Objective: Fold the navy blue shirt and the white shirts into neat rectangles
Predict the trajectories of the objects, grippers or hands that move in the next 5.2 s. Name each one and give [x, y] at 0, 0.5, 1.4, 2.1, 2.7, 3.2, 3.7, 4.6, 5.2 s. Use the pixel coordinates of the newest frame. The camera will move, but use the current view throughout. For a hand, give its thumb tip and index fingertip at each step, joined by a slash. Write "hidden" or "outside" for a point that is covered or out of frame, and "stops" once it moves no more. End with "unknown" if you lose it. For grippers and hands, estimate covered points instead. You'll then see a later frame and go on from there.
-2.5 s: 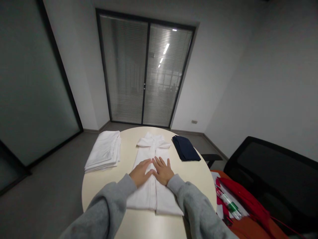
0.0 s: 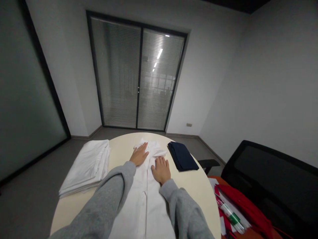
white button-up shirt: [148, 183] [145, 175] [146, 183] [144, 192] [148, 192] [151, 203] [144, 192] [143, 174] [147, 177]
left hand: [147, 154]/[146, 146] [146, 156]/[146, 149] [140, 146]/[142, 140] [127, 178]/[128, 179] [150, 186]/[151, 175] [143, 165]/[142, 167] unknown
right hand: [153, 167]/[156, 161] [147, 155]/[150, 150] [161, 163]/[160, 154] [153, 189]/[149, 183] [160, 186]/[158, 186] [197, 161]/[202, 165] [172, 192]/[169, 186] [173, 172]/[174, 162] [212, 157]/[214, 155]

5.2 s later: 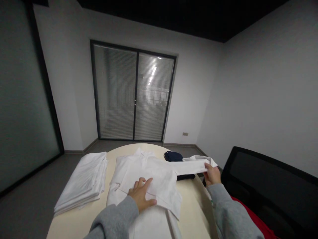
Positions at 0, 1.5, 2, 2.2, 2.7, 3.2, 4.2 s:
white button-up shirt: [144, 187] [137, 192] [137, 202] [137, 206] [136, 200] [149, 188] [145, 184]
left hand: [154, 206]/[151, 181] [113, 204]/[119, 187] unknown
right hand: [203, 164]/[205, 162] [164, 207]/[163, 192] outside [192, 238]/[182, 217] [148, 210]/[149, 192] [153, 202]/[150, 185] [153, 192]/[152, 180]

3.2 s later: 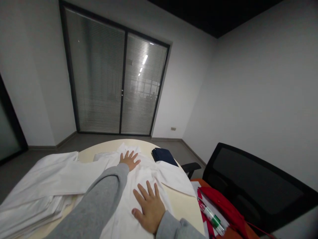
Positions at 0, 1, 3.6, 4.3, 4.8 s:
white button-up shirt: [132, 193] [128, 187] [123, 210] [128, 197] [129, 193]
left hand: [140, 160]/[137, 154] [123, 153]/[120, 149] outside [138, 236]/[142, 210] [137, 235]/[142, 210]
right hand: [135, 212]/[133, 191] [137, 200]/[136, 185] [143, 210]/[142, 193] [184, 182]/[186, 174] [190, 170]/[192, 169]

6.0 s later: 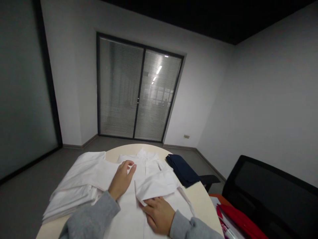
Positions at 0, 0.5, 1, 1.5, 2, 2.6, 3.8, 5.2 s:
white button-up shirt: [143, 193] [149, 198] [149, 200] [156, 200] [159, 205] [154, 204] [146, 204] [142, 194]
left hand: [135, 166]/[135, 166] [157, 182]/[151, 182] [164, 172]/[160, 183] [175, 162]/[170, 154] [177, 163]/[172, 154] [170, 203]/[176, 185] outside/[131, 212] [65, 171]/[67, 181]
right hand: [147, 220]/[139, 208] [158, 206]/[154, 190] [181, 186]/[178, 175] [184, 184]/[183, 180] [190, 182]/[189, 179] [193, 187]/[191, 176] [174, 170]/[177, 165] [152, 205]/[150, 188]

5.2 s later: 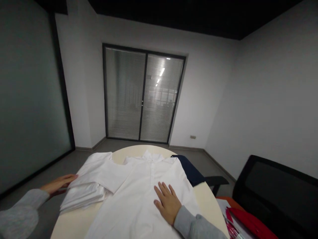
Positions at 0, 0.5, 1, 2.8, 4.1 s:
white button-up shirt: [147, 194] [147, 199] hidden [153, 201] [151, 202]
left hand: [77, 170]/[79, 179] [70, 160]/[68, 170] unknown
right hand: [155, 204]/[154, 188] [155, 204]/[154, 189] [161, 190]/[158, 184] [187, 221]/[183, 214] [189, 217]/[184, 208]

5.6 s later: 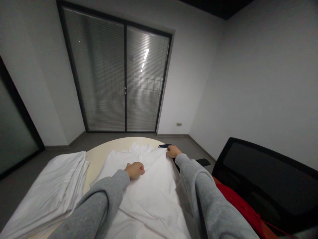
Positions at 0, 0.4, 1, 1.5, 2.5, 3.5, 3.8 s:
white button-up shirt: [142, 191] [143, 197] [142, 200] [138, 207] [136, 222] [133, 226] [131, 225]
left hand: [143, 172]/[143, 174] [145, 176]/[142, 177] [136, 180]/[137, 173] [101, 237]/[109, 214] [91, 214]/[96, 201] outside/[97, 232] outside
right hand: [165, 152]/[166, 149] [166, 151]/[167, 149] [165, 156]/[165, 149] [164, 181]/[164, 170] [173, 217]/[172, 209] [153, 230]/[148, 207] [165, 232]/[164, 214]

